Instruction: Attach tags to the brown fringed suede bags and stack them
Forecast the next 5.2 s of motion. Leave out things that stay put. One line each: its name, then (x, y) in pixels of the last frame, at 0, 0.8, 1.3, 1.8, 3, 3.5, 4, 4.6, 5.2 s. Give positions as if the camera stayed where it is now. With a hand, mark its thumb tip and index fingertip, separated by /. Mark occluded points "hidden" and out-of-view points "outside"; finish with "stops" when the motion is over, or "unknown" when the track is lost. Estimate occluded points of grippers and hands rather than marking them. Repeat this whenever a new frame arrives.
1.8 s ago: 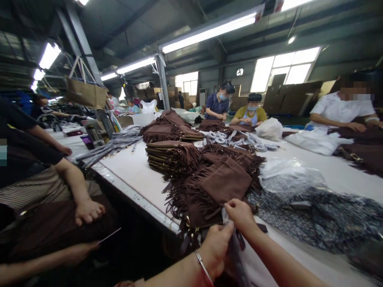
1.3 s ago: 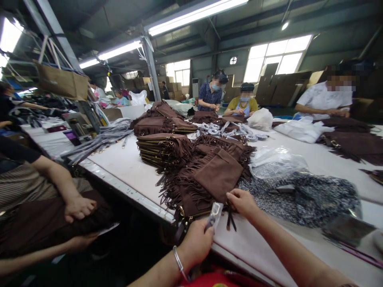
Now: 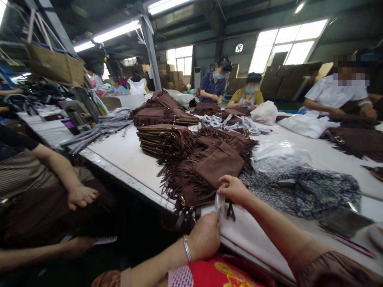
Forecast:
plastic-wrapped wrist strap: (219, 210) (203, 221) (207, 219) (209, 220) (215, 208) (215, 211) (215, 208) (217, 211) (216, 213)
left hand: (222, 223)/(222, 226) (207, 204)/(211, 210) (215, 213)/(216, 222) (217, 217)/(216, 225) (222, 214)/(217, 226) (214, 218)/(216, 230) (212, 217)/(211, 226) (209, 222)/(210, 223) (214, 217)/(213, 227)
right hand: (219, 193)/(218, 185) (220, 195)/(216, 192) (229, 197)/(231, 202) (216, 215)/(215, 217) unknown

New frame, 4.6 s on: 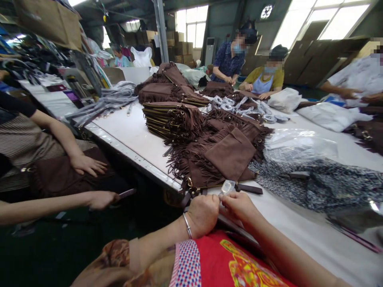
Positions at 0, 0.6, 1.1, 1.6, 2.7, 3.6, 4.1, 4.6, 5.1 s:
plastic-wrapped wrist strap: (223, 194) (223, 196) (218, 200) (223, 197) (198, 175) stops
small white wrapping sheet: hidden hidden hidden hidden hidden hidden (296, 147) (266, 185) (247, 205)
left hand: (215, 204)/(216, 204) (222, 199)/(220, 209) (222, 198)/(224, 205) (228, 197)/(223, 217) (253, 191)/(249, 196) unknown
right hand: (219, 195)/(226, 208) (223, 201)/(224, 207) (225, 195)/(225, 199) (229, 189)/(223, 194) (250, 207)/(245, 201) (281, 143)/(280, 144) (294, 145)/(295, 148) (269, 186)/(263, 183) (255, 202)/(247, 195)

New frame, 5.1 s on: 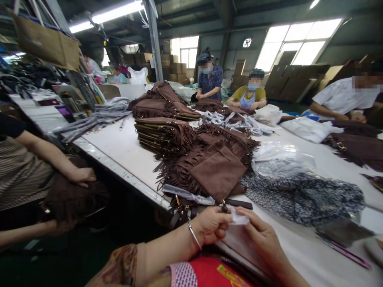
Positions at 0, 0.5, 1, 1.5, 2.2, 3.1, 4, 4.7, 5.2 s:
small white wrapping sheet: (237, 225) (236, 220) (239, 217) (253, 231) (250, 245) (248, 245) (248, 244) (236, 223) (224, 212)
left hand: (237, 221)/(233, 215) (234, 219)/(234, 214) (237, 220)/(233, 215) (236, 209)/(233, 216) (239, 200)/(235, 208) (237, 201)/(233, 210) (235, 202)/(231, 209) (235, 208)/(227, 214) (217, 196)/(213, 205)
right hand: (244, 221)/(237, 213) (239, 227)/(237, 203) (240, 207)/(236, 208) (249, 220)/(251, 227) (243, 227)/(241, 231) (242, 231)/(241, 235) (244, 223)/(244, 238) (237, 215)/(235, 229) (226, 203)/(227, 215)

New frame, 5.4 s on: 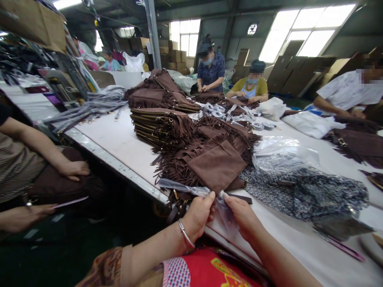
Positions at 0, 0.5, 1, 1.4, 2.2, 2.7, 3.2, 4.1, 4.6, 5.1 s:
brown fringed suede bag: (218, 166) (218, 166) (212, 171) (246, 158) (231, 181) stops
small white wrapping sheet: (223, 210) (221, 211) (201, 200) (202, 186) (202, 201) (202, 210) (205, 206) (210, 201) hidden hidden
left hand: (216, 192)/(215, 201) (225, 200)/(224, 201) (203, 195)/(206, 206) (205, 180)/(209, 189) (203, 202)/(204, 211) (208, 211)/(203, 210) (207, 206)/(205, 217) (215, 203)/(208, 212) unknown
right hand: (224, 194)/(221, 207) (216, 193)/(217, 206) (227, 165)/(222, 165) (250, 161)/(247, 158) (210, 207)/(206, 205) (209, 206)/(197, 200) (210, 208)/(208, 207) outside (359, 208)/(354, 210) (353, 225)/(353, 233)

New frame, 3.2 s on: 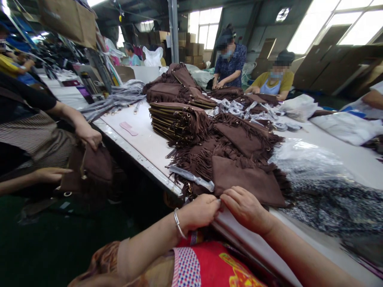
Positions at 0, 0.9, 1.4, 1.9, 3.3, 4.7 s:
small white wrapping sheet: (219, 203) (224, 198) hidden hidden (221, 203) (219, 210)
left hand: (222, 203)/(219, 213) (230, 201)/(221, 208) unknown
right hand: (225, 205)/(222, 204) outside outside outside (221, 206)/(226, 218) (223, 210)/(221, 219)

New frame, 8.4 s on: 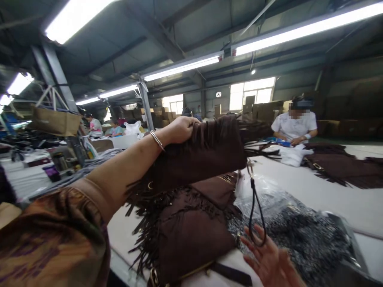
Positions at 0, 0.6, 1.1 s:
brown fringed suede bag with loop strap: (194, 155) (188, 202) (194, 199)
left hand: (200, 128)/(201, 132) (209, 172)/(204, 178) (213, 172)/(211, 179)
right hand: (286, 245)/(253, 225) (242, 284)/(231, 273) (225, 262)/(221, 257)

